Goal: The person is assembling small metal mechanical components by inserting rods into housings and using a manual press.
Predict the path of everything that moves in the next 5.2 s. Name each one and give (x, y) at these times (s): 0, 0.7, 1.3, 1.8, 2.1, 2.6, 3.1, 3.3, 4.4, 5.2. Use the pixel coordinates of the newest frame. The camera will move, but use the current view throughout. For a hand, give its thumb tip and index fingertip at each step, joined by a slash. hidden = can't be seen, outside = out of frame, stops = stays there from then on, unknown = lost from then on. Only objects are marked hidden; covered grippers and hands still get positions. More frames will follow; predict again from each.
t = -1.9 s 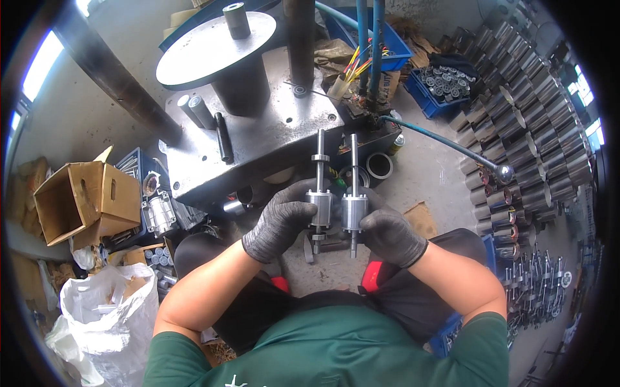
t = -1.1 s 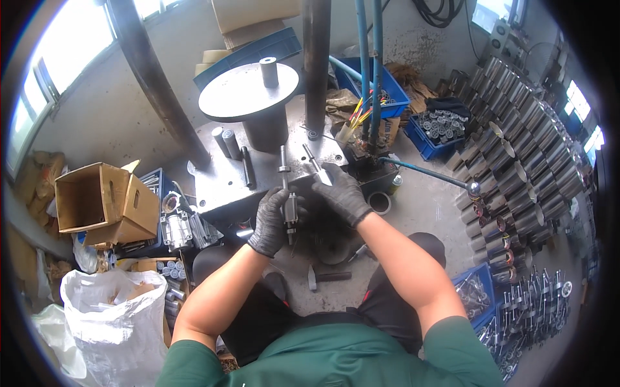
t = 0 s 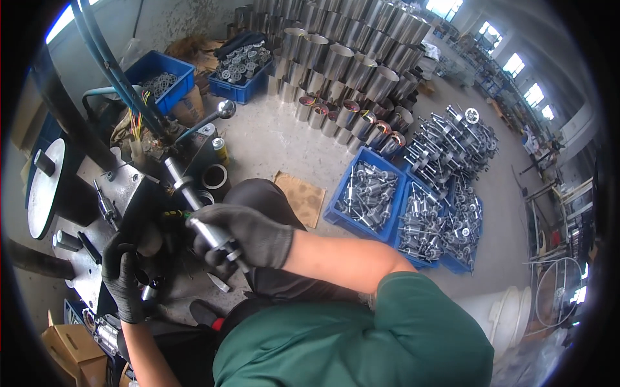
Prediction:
metal rotor shaft with two bearings: (210, 230) (374, 195) hidden hidden hidden hidden hidden hidden hidden hidden
metal rotor shaft: (108, 208) (108, 208) (108, 208) (108, 208) (108, 208) (108, 208) (115, 193) (116, 204) (123, 223) (107, 214)
metal rotor shaft: hidden hidden (237, 226) (240, 225) (243, 223) (252, 190) (178, 178) (147, 171) (137, 208) (132, 195)
left hand: (127, 253)/(124, 239) (173, 275)/(173, 274) (192, 284)/(185, 280) (201, 280)/(195, 276) (203, 281)/(197, 276) (167, 224)/(159, 214) (131, 198)/(115, 197) (129, 205)/(117, 207) (136, 232)/(126, 209) (127, 212)/(107, 207)
right hand: (201, 215)/(195, 224) (367, 196)/(370, 190) (248, 222)/(248, 217) (243, 236)/(236, 223) (240, 235)/(237, 222) (251, 186)/(248, 182) (193, 175)/(173, 161) (158, 151)/(138, 151) (139, 194)/(133, 190) (130, 180)/(132, 181)

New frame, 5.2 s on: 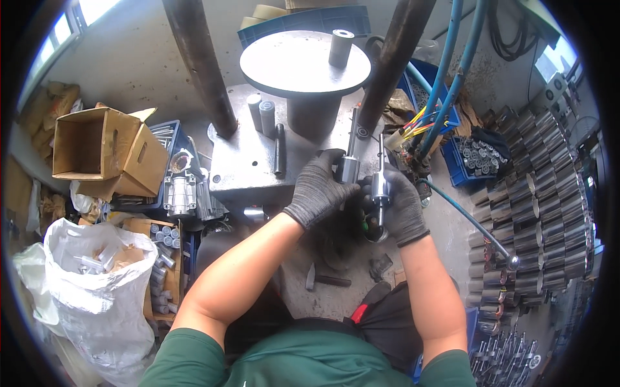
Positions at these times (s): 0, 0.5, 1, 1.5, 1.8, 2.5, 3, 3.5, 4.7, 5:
metal rotor shaft: (348, 167) (335, 155) (318, 152) stops
metal rotor shaft: (381, 185) (352, 154) (345, 159) (345, 159) (345, 159) (368, 170) (354, 151) stops
translucent plastic bearing tube: (256, 112) (256, 112) (244, 117) (230, 122) (342, 213) (396, 229) (404, 241) (386, 234) (390, 247) (392, 248)
round plastic tube cap: hidden hidden hidden (228, 115) (332, 197) (406, 211) (413, 227) (386, 228) (359, 253) (359, 253)
left hand: (364, 189)/(344, 155) (344, 173)/(325, 145) (285, 127)/(278, 110) (262, 124)/(252, 116) (346, 205)/(335, 187) (362, 189)/(373, 180) (359, 168)/(355, 150) (395, 240)/(384, 224) (369, 237)/(383, 238) (368, 236)/(383, 237)
right hand: (388, 170)/(379, 165) (351, 162)/(360, 149) (368, 174)/(372, 158) (377, 204)/(376, 185) (347, 237)/(355, 194) (390, 219)/(390, 210) (397, 231)/(398, 222) (369, 251)/(374, 239) (387, 262)/(392, 233) (392, 265)/(395, 238)

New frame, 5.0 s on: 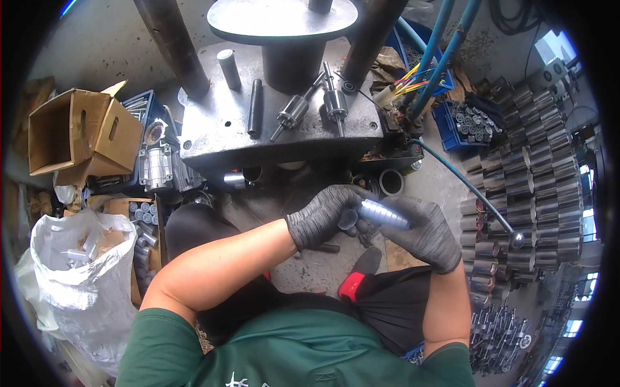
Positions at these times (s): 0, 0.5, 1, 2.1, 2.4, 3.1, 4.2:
translucent plastic bearing tube: (384, 215) (392, 216) (396, 215) (392, 190) (397, 172) (399, 158) (355, 206)
round plastic tube cap: (347, 220) (347, 219) (347, 221) hidden hidden (306, 145) (336, 193)
small stack of steel bearings: hidden (365, 208) (373, 208) (355, 156) (360, 110) (368, 112) (368, 112)
left hand: (356, 201)/(373, 201) (356, 199)/(371, 201) (370, 206)/(373, 202) (367, 167)/(365, 155) (352, 110)/(353, 104) (326, 110)/(335, 121) (346, 185)/(343, 184)
right hand: (383, 234)/(386, 203) (393, 234)/(393, 206) (396, 233)/(396, 207) (384, 210)/(388, 180) (395, 195)/(400, 164) (403, 184)/(413, 154) (349, 217)/(357, 193)

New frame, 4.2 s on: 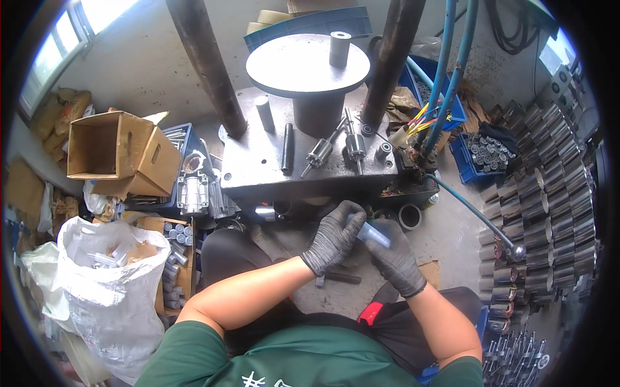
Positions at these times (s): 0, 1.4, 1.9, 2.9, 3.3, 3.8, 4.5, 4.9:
metal rotor shaft: (320, 152) (320, 152) (323, 174) (338, 237) (336, 244) (335, 258) (332, 270) (309, 229)
translucent plastic bearing tube: (372, 234) (256, 112) (251, 120) stops
round plastic tube cap: (355, 223) (258, 104) (247, 107) stops
small steel ball bearing: hidden hidden hidden (383, 190) (393, 202) (400, 233) (373, 261) (299, 188)
left hand: (364, 216)/(361, 215) (283, 125)/(275, 113) (328, 187)/(315, 164) (348, 249)/(346, 231) (344, 256)/(346, 236) (339, 273)/(348, 251) (339, 283)/(346, 263) (324, 219)/(324, 212)
right hand: (366, 243)/(374, 223) (395, 162)/(396, 150) (379, 153)/(379, 143) (388, 199)/(386, 181) (396, 214)/(389, 195) (402, 245)/(398, 226) (375, 269)/(369, 246) (345, 180)/(338, 168)

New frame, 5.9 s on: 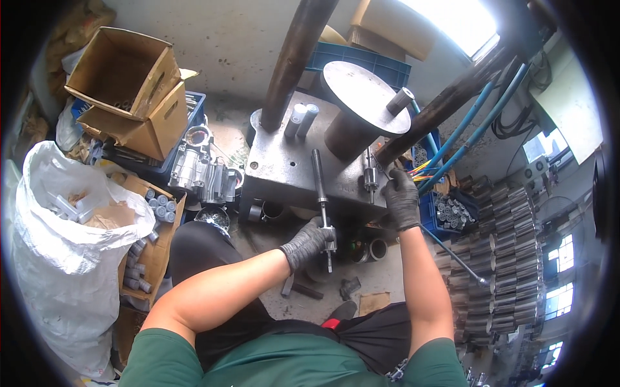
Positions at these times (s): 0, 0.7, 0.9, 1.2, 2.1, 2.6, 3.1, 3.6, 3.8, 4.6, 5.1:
metal rotor shaft: (327, 236) (337, 222) (341, 213) (347, 217) (412, 122) (393, 55) (396, 63) (406, 67) stops
long black metal sleeve: (319, 175) (301, 155) (288, 145) (303, 147) (400, 25) outside (422, 19) (436, 24) stops
blue press lever with ball knob: (451, 253) (451, 253) (451, 253) (451, 253) (446, 251) (438, 248) (439, 246) (424, 264) (424, 265) (430, 261) (433, 259)
small steel ball bearing: (323, 200) (317, 186) (312, 176) (319, 179) (402, 73) (400, 25) (410, 38) (420, 44) stops
small steel ball bearing: hidden (389, 200) (362, 241) (357, 244) (416, 144) (391, 80) hidden hidden hidden hidden hidden
left hand: (334, 235)/(331, 223) (345, 226)/(338, 209) (347, 216)/(338, 197) (352, 222)/(341, 201) (423, 124)/(409, 98) (403, 64)/(401, 51) (408, 64)/(398, 56) (417, 72)/(405, 62) stops
right hand: (386, 184)/(388, 175) (387, 204)/(392, 196) (366, 243)/(367, 231) (362, 247)/(359, 235) (455, 272)/(461, 259) (446, 273)/(449, 268) (447, 273)/(446, 265) (420, 307)/(422, 306) (419, 308)/(421, 307) (432, 302)/(431, 301) (438, 296)/(435, 290)

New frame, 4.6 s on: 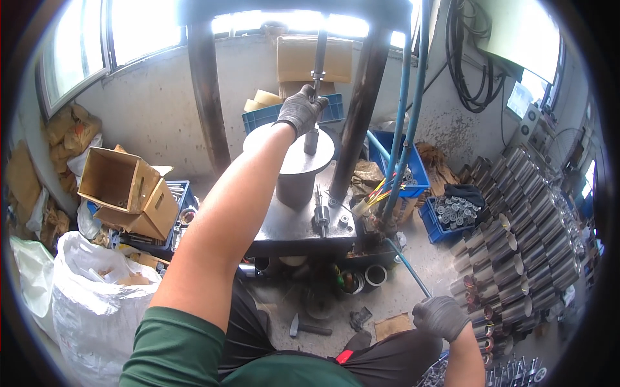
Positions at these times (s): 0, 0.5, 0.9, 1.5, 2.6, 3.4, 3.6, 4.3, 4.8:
metal rotor shaft: (315, 103) (315, 102) (314, 103) (315, 101) (313, 105) (309, 257) (305, 257) (304, 294) (402, 316)
long black metal sleeve: (321, 51) (321, 51) (318, 52) (321, 55) (318, 52) (265, 198) (279, 206) (268, 207) (268, 207)
blue press lever with ball knob: (414, 273) (414, 271) (414, 272) (415, 272) (418, 216) (420, 240) (420, 256) stops
small steel ball bearing: (318, 74) (318, 77) (317, 76) (318, 77) (316, 76) (284, 228) (288, 228) (303, 261) (432, 297)
small steel ball bearing: hidden hidden hidden hidden hidden (322, 276) (313, 274) (303, 310) (382, 329)
left hand: (326, 102)/(314, 96) (327, 101)/(314, 96) (324, 98)/(315, 97) (324, 99)/(314, 96) (325, 110)/(315, 99) (310, 258)/(309, 240) (305, 247)/(307, 246) (305, 282)/(307, 283) (305, 284)/(307, 279)
right hand: (420, 316)/(421, 314) (422, 308)/(419, 303) (421, 308)/(419, 304) (422, 308)/(419, 303) (438, 171)/(442, 165) (450, 223)/(453, 213) (454, 262)/(457, 252) (332, 292)/(318, 295) (428, 302)/(412, 304)

